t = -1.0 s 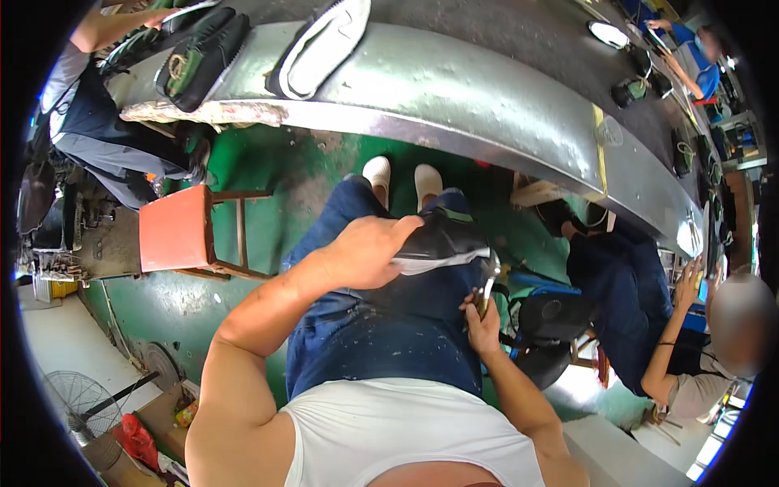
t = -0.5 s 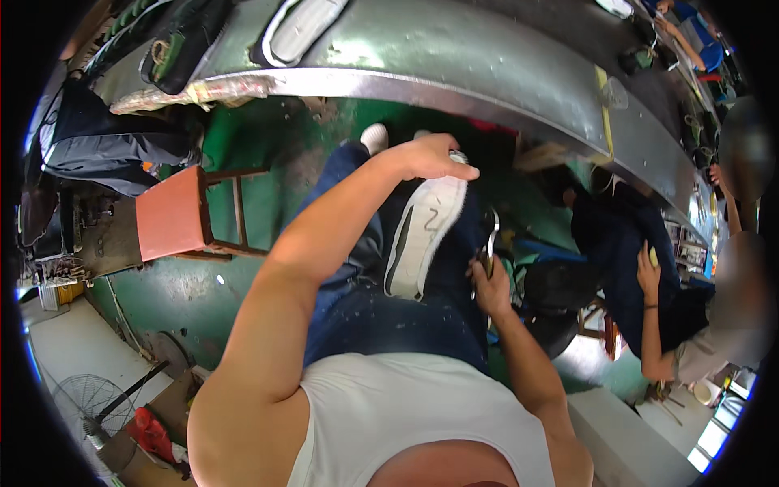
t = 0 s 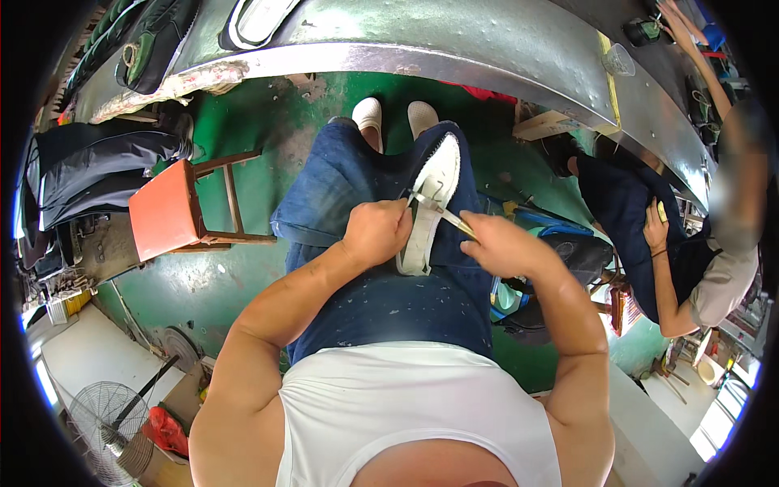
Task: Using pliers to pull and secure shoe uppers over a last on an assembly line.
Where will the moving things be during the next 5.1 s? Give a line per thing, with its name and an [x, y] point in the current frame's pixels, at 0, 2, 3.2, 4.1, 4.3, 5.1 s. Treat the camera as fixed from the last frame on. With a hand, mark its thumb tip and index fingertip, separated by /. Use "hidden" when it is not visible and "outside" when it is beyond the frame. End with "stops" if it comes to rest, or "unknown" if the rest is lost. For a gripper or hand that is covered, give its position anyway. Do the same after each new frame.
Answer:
metal lasting pliers: [448, 215] [445, 192] [438, 261] [444, 262] [446, 256] [446, 256]
black shoe on green last: [428, 201] [415, 199] [422, 202] [423, 143] [416, 85] [430, 83]
left hand: [407, 209]/[403, 211] [415, 197]/[402, 167] [404, 235]/[390, 193] [370, 103]/[421, 108] [370, 57]/[443, 80] [380, 40]/[459, 61]
right hand: [463, 244]/[467, 226] [444, 218]/[457, 223] [452, 279]/[458, 273] [453, 265]/[463, 251] [469, 210]/[474, 190] [534, 89]/[514, 102]

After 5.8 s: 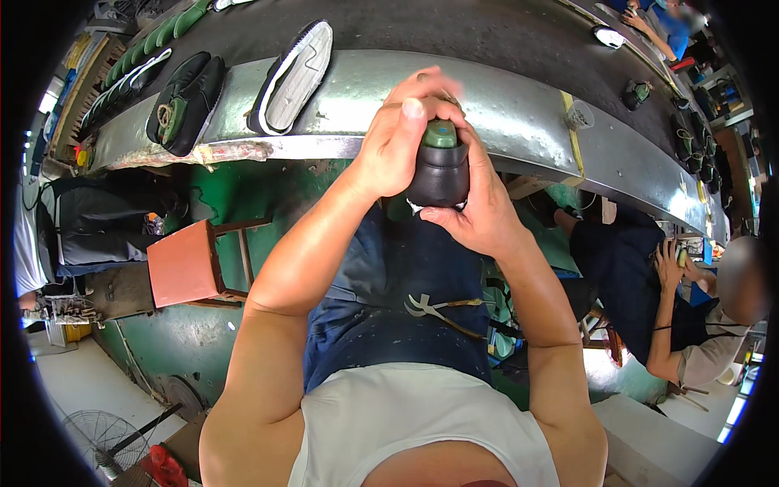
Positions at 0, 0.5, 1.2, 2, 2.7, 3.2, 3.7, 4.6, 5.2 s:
metal lasting pliers: [441, 312] [441, 312] [441, 312] [459, 283] [403, 248] [407, 248] [415, 264] [432, 282] [430, 282]
black shoe on green last: [437, 158] [449, 135] [508, 33] stops
black shoe on green last: [291, 79] [291, 79] [289, 82] [388, 273] [374, 265] [374, 260] [384, 263] [424, 267] [422, 267]
left hand: [415, 102]/[459, 119] [467, 98]/[479, 123] [283, 133]/[245, 109] [393, 239]/[393, 208] [367, 231]/[368, 205] [368, 225]/[369, 206] [358, 261]/[362, 238] [408, 300]/[404, 253] [403, 281]/[404, 254]
right hand: [418, 214]/[463, 123] [450, 176]/[482, 118] [490, 69]/[509, 53] [456, 316]/[449, 303] [405, 269]/[408, 263] [410, 277]/[418, 275] [398, 275]/[413, 264] [460, 288]/[457, 270] [450, 302]/[456, 291]

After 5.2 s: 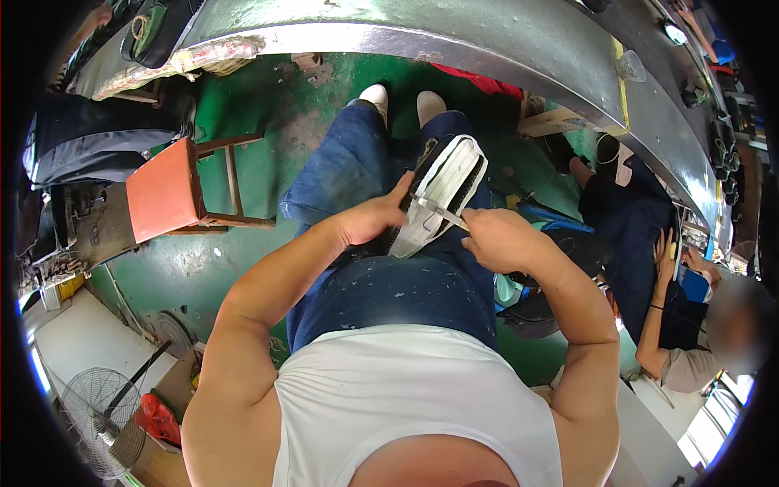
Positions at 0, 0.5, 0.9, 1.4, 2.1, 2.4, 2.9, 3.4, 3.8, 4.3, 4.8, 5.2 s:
metal lasting pliers: [446, 214] [457, 182] [485, 158] [451, 193] [486, 216] [461, 195] [447, 199] [488, 200] [489, 198] [455, 236] [457, 246] [458, 212]
black shoe on green last: [437, 195] [432, 188] [435, 187] [434, 186] [418, 179] [428, 187] [427, 185] [431, 188] [428, 187] [433, 192] stops
left hand: [414, 210]/[416, 177] [408, 174]/[410, 161] [430, 195]/[444, 163] [411, 216]/[402, 176] [451, 112]/[443, 122] [413, 154]/[428, 159] [432, 159]/[426, 151] [445, 168]/[433, 153] [447, 172]/[433, 157] [446, 182]/[430, 154] [424, 212]/[405, 165] [419, 229]/[399, 173]
right hand: [467, 241]/[474, 228] [466, 209]/[474, 190] [481, 201]/[485, 204] [455, 212]/[463, 213] [479, 241]/[479, 233] [472, 224]/[476, 191] [440, 222]/[445, 220] [488, 213]/[477, 223] [488, 219]/[493, 229] [461, 259]/[466, 248] [461, 261]/[469, 263] [460, 250]/[466, 257]

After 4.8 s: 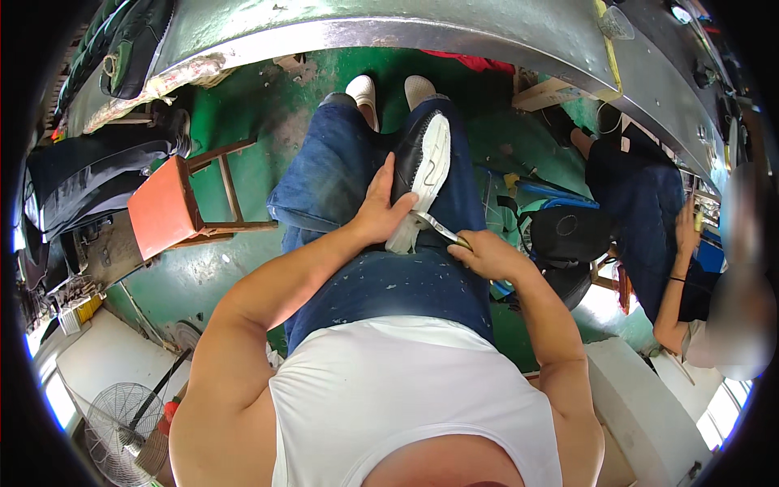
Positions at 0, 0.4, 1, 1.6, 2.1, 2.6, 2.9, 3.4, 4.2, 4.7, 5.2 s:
metal lasting pliers: [443, 231] [440, 196] [470, 203] [469, 195] [466, 192] [441, 169] [475, 118] [473, 139] [431, 109] [383, 170] [388, 156]
black shoe on green last: [417, 180] [416, 174] [355, 132] outside stops
black shoe on green last: [138, 50] [138, 50] [138, 50] [138, 50] [161, 25] [273, 105] [405, 195] [399, 175] [346, 187] [348, 177] [353, 178]
left hand: [409, 199]/[385, 153] [405, 217]/[379, 162] [364, 122]/[364, 85] outside outside/[158, 3] [182, 141]/[209, 61] [377, 209]/[388, 165] [419, 141]/[412, 91] [351, 155]/[345, 115] [331, 135]/[336, 107] [339, 138]/[345, 108]
right hand: [451, 247]/[461, 247] [447, 236]/[456, 242] [478, 211]/[460, 222] [482, 194]/[461, 217] [476, 191]/[458, 210] [451, 124]/[412, 144] [446, 146]/[455, 132] [434, 186]/[462, 141] [416, 142]/[419, 139] [383, 194]/[375, 192] [392, 183]/[398, 169]

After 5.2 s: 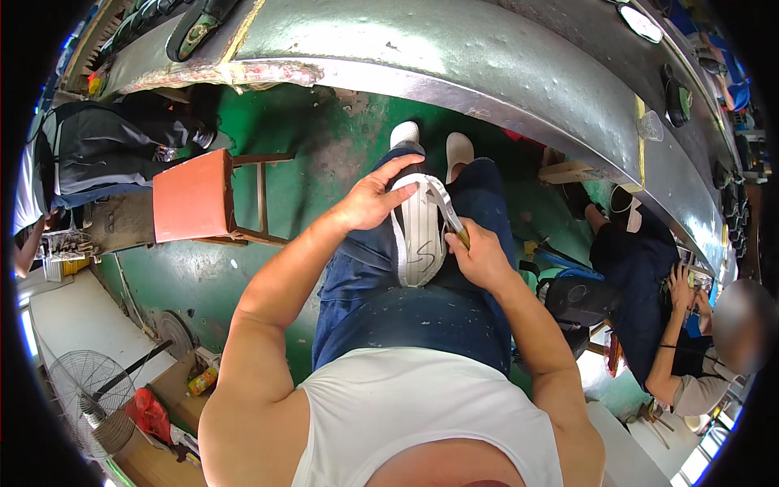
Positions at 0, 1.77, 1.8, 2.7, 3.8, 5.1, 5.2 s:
metal lasting pliers: [449, 213] [481, 200] [481, 200] [512, 235] [488, 258] [506, 259] [499, 261]
black shoe on green last: [420, 226] [427, 220] [429, 219] [459, 237] [467, 243] [451, 236] [455, 230]
left hand: [414, 188]/[422, 161] [410, 212]/[409, 184] [411, 214]/[408, 187] [434, 258]/[452, 222] [450, 250]/[465, 228] [480, 208]/[474, 185] [455, 224]/[456, 206]
right hand: [450, 237]/[454, 226] [457, 227]/[470, 222] [454, 229]/[467, 223] [494, 267]/[502, 256] [493, 280]/[499, 269] [495, 281]/[495, 278] [497, 283]/[497, 277]

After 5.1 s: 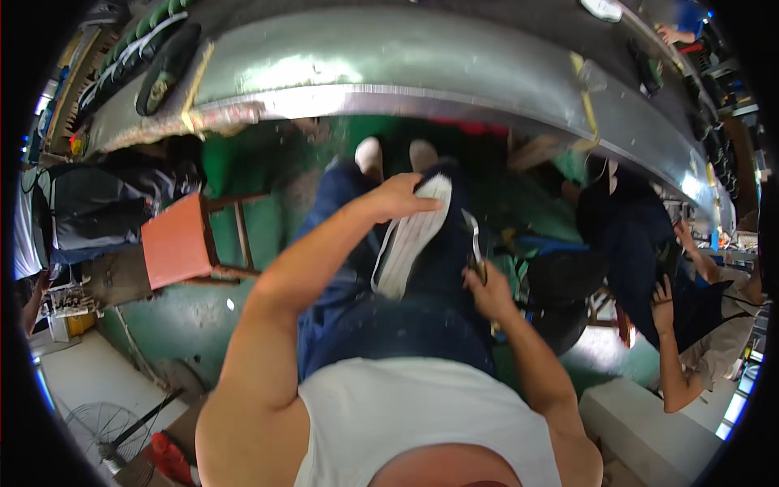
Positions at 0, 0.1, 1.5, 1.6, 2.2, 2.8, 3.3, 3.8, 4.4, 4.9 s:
metal lasting pliers: [476, 250] [467, 253] [435, 238] [432, 238] [436, 193] [449, 267] [441, 278] [439, 253] [493, 34] [489, 44]
black shoe on green last: [410, 235] [416, 230] [417, 232] [416, 231] [419, 231] [416, 235] [425, 231] [414, 234] outside outside
left hand: [436, 203]/[428, 184] [416, 225]/[416, 208] [411, 225]/[404, 193] [409, 224]/[410, 191] [416, 231]/[420, 203] [421, 227]/[419, 212] [414, 251]/[400, 214] [402, 262]/[392, 223] outside outside
right hand: [468, 273]/[469, 271] [469, 274]/[469, 269] [431, 255]/[429, 262] [426, 260]/[421, 263] [447, 211]/[454, 228] [459, 284]/[467, 281] [452, 293]/[462, 294] [451, 267]/[457, 267] [501, 49]/[513, 35] [497, 60]/[509, 40]

